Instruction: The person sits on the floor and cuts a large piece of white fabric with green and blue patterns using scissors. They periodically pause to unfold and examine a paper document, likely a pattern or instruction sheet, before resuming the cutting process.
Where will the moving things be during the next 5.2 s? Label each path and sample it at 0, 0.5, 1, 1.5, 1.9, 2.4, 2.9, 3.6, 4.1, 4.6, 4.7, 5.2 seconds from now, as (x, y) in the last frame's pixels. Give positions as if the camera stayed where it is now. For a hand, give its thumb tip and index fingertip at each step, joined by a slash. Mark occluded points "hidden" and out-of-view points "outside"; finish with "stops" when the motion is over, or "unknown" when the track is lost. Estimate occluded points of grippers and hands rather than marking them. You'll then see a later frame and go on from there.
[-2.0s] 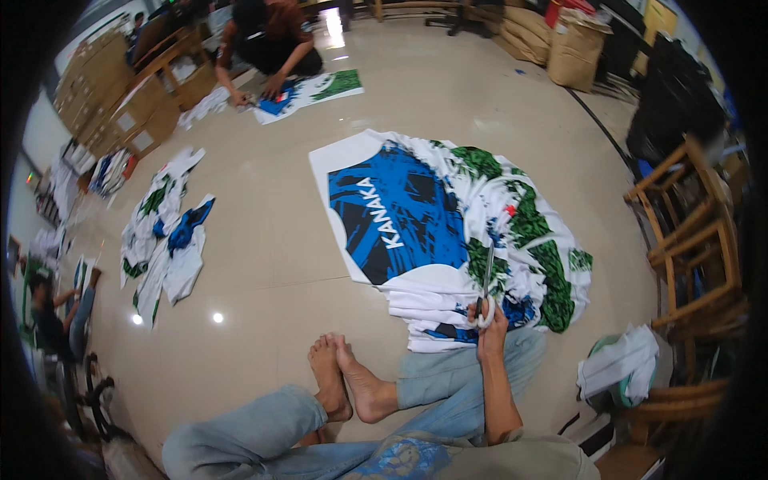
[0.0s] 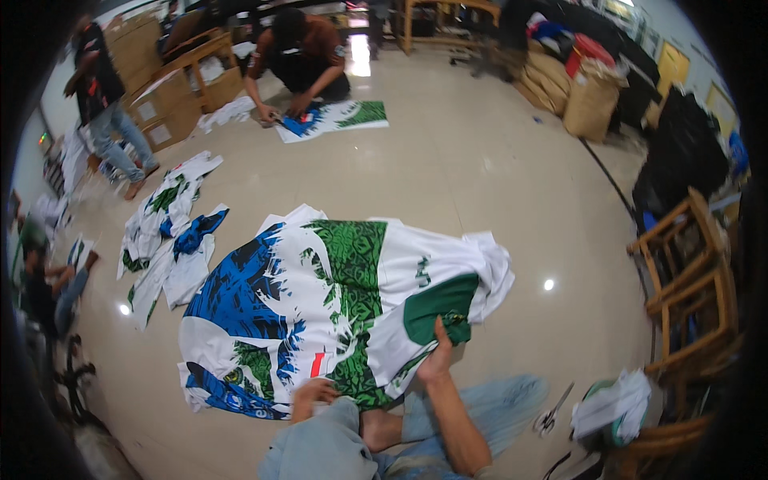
large white fabric with green and blue print: (342, 312) (306, 299) (316, 365) (353, 249) (360, 153) (385, 196) (392, 257) (365, 258) (386, 259) (363, 262) (360, 261) (352, 263)
left hand: (323, 387)/(328, 385) (231, 309)/(240, 297) (50, 362)/(52, 338) (86, 170)/(92, 170) unknown
right hand: (439, 319)/(424, 308) (503, 306)/(479, 292) (670, 317)/(666, 304) (632, 185)/(625, 181) (692, 104)/(685, 103) (698, 181)/(690, 179) (620, 250)/(609, 249) (553, 309)/(549, 311) (615, 313)/(622, 313) (475, 302)/(496, 284) (470, 292)/(494, 276) (452, 212)/(470, 198)

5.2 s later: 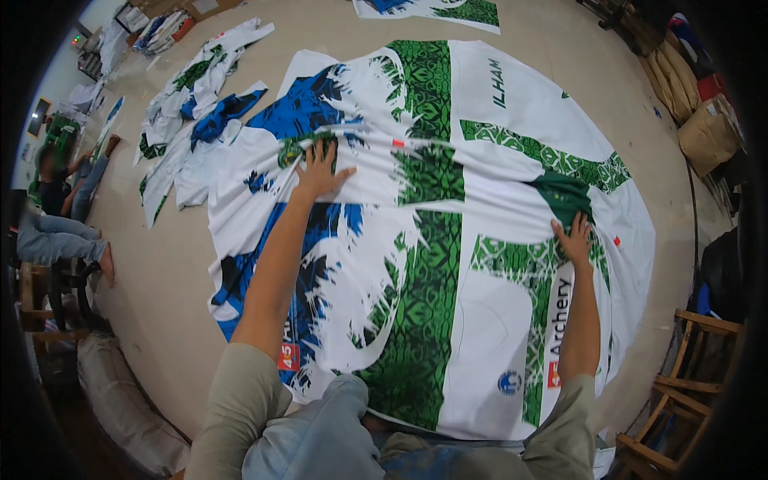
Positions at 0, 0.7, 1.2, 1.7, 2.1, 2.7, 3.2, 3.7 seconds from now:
large white fabric with green and blue print: (432, 222) (450, 228) (438, 212) (421, 186) (438, 192) (467, 204) (516, 217) (566, 269)
left hand: (354, 171)/(331, 142) (339, 212)/(326, 181) (348, 261)/(327, 233) (352, 187)/(331, 161) (311, 249)/(300, 222) (339, 220)/(333, 193) (352, 235)/(339, 202) (390, 345)/(380, 330)
right hand: (557, 221)/(579, 211) (528, 264)/(556, 253) (522, 298)/(548, 284) (532, 233)/(551, 217) (533, 312)/(553, 299) (537, 281)/(562, 269) (509, 304)/(542, 293) (489, 348)/(512, 341)

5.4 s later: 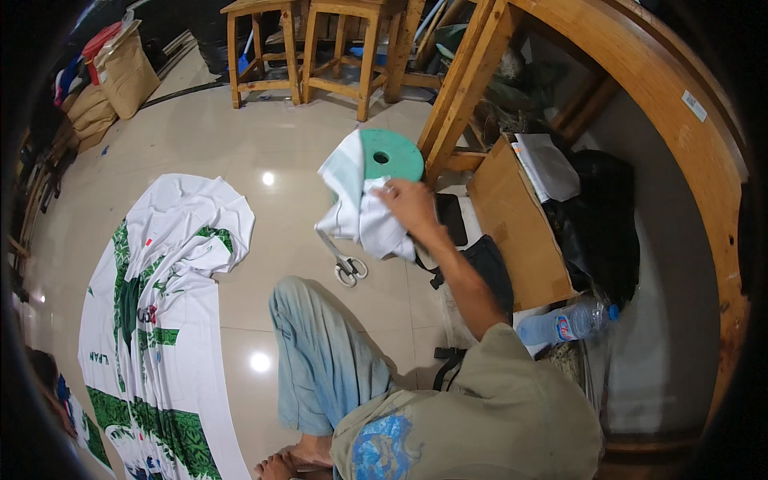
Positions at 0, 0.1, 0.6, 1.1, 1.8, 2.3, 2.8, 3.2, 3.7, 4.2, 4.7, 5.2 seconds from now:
white and green fabric piece: (343, 186) (312, 204) stops
crumpled white fabric scrap: (384, 226) (373, 253) stops
stapled papers with orange highlight: (547, 167) (547, 167) (518, 135) (186, 374) (198, 351) (202, 409) stops
stapled papers with blue jersey picture: hidden hidden (505, 157) (184, 391) (188, 428) (170, 428) (171, 388) (152, 386) (160, 450) (163, 452) (165, 440) (162, 427)
left hand: (285, 448)/(279, 450) (283, 445)/(277, 446) (291, 456)/(288, 455) (168, 399)/(177, 361) (178, 446)/(178, 428) (158, 444)/(165, 427) (156, 445)/(167, 416) (189, 434)/(156, 432) (169, 456)/(166, 437) (165, 471)/(162, 454) (178, 449)/(179, 434) (180, 449)/(174, 432)
right hand: (384, 185)/(396, 181) (457, 139)/(479, 130) (533, 139)/(533, 140) (180, 301)/(176, 299) (207, 279)/(206, 280) (231, 291)/(235, 272) (167, 361)/(167, 359) (155, 386)/(159, 385) outside (183, 393)/(179, 391) (169, 405)/(173, 412) (175, 367)/(179, 376)

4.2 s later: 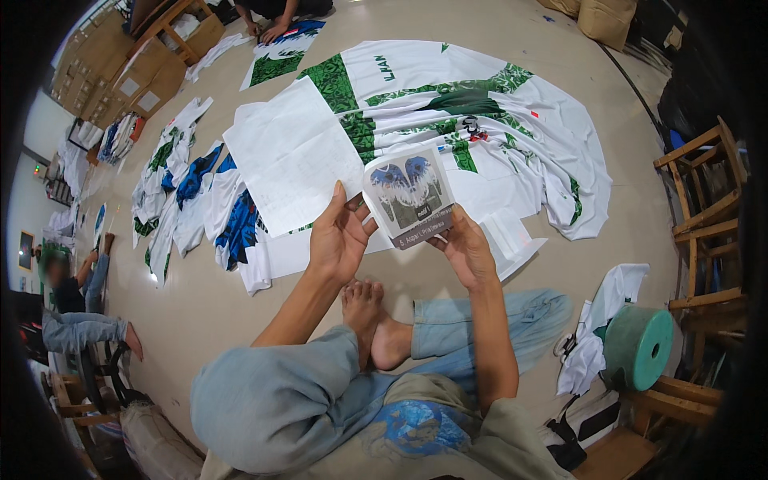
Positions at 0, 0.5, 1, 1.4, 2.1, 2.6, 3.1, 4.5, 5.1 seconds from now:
stapled papers with orange highlight: (514, 244) (514, 244) (514, 244) (514, 244) (514, 244) (514, 244) (514, 244) (386, 229) (382, 225)
stapled papers with blue jersey picture: (360, 180) (387, 188) (404, 185) (398, 190) (427, 231) (419, 230) (423, 240) hidden (405, 281)
left hand: (335, 185)/(359, 180) (375, 203)/(390, 200) (381, 210)/(397, 197) (379, 211)/(386, 196) (392, 223)/(388, 184) (389, 222)/(384, 184) (370, 245)/(382, 225) (316, 199)/(367, 193) (336, 200)/(367, 191)
right hand: (458, 214)/(445, 199) (461, 209)/(444, 209) (504, 213)/(488, 214) (503, 219)/(485, 219) (494, 232)/(482, 215) (484, 219)/(473, 209) (539, 236)/(553, 232) (442, 255)/(446, 238) (448, 248)/(444, 230)

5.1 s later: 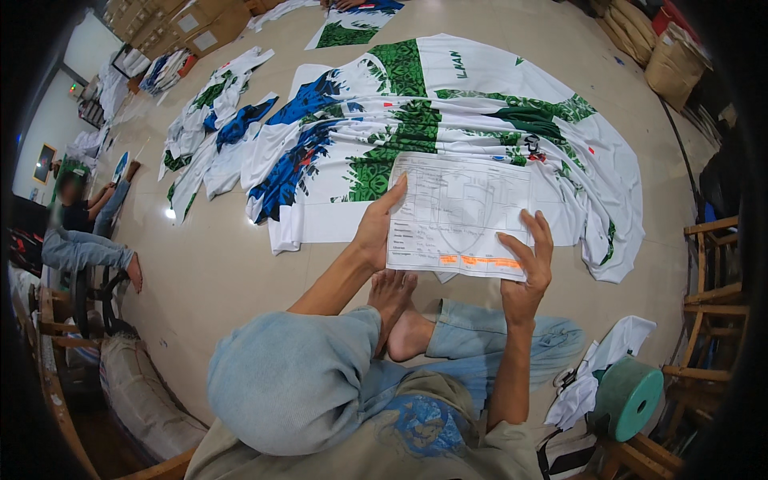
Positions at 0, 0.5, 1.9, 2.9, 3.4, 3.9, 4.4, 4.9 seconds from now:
stapled papers with orange highlight: (461, 217) (481, 226) (453, 251) (457, 220) (443, 213) (449, 226) (448, 223) (454, 243)
left hand: (403, 180)/(434, 180) (416, 194)/(443, 187) (419, 197)/(445, 203) (406, 186)/(430, 177) (409, 186)/(429, 176) (418, 192)/(441, 194) (418, 194)/(434, 193) (427, 221)/(429, 221)
right hand: (501, 255)/(503, 237) (527, 225)/(526, 215) (516, 210)/(540, 189) (483, 248)/(488, 253) (421, 265)/(424, 254) (518, 254)/(515, 249) (514, 274)/(512, 274) (506, 277)/(505, 276)

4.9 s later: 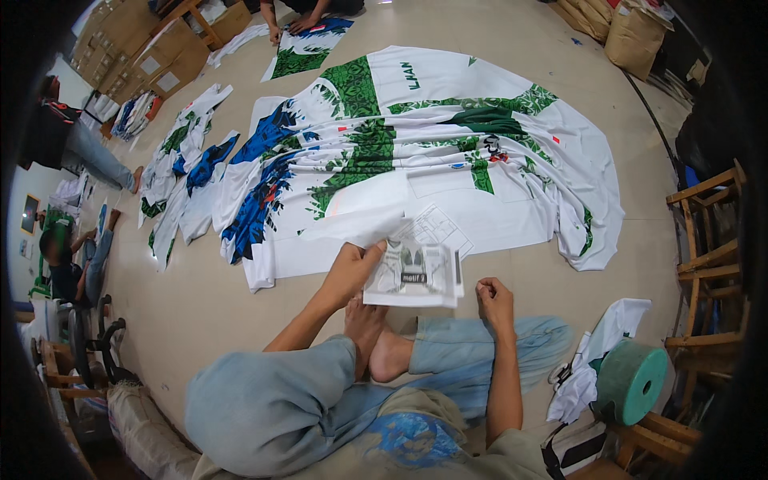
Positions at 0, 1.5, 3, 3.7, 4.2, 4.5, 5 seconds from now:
white and green fabric piece: (616, 324) (616, 324) (616, 324) (616, 324) (616, 324) (614, 323) (610, 350)
stapled papers with orange highlight: (410, 266) (411, 266) (408, 272) (363, 232) (357, 237) (362, 271) (376, 302)
left hand: (384, 247)/(389, 245) (382, 244)/(393, 242) (377, 248)/(388, 238) (331, 243)/(335, 238) (312, 240)/(318, 232) (334, 251)/(345, 234) (347, 266)/(358, 243)
right hand: (481, 285)/(481, 284) (480, 285)/(480, 284) (480, 285)/(480, 284) (465, 274)/(464, 274) (584, 315)/(601, 315) (606, 330)/(604, 332) (693, 325)/(688, 319)

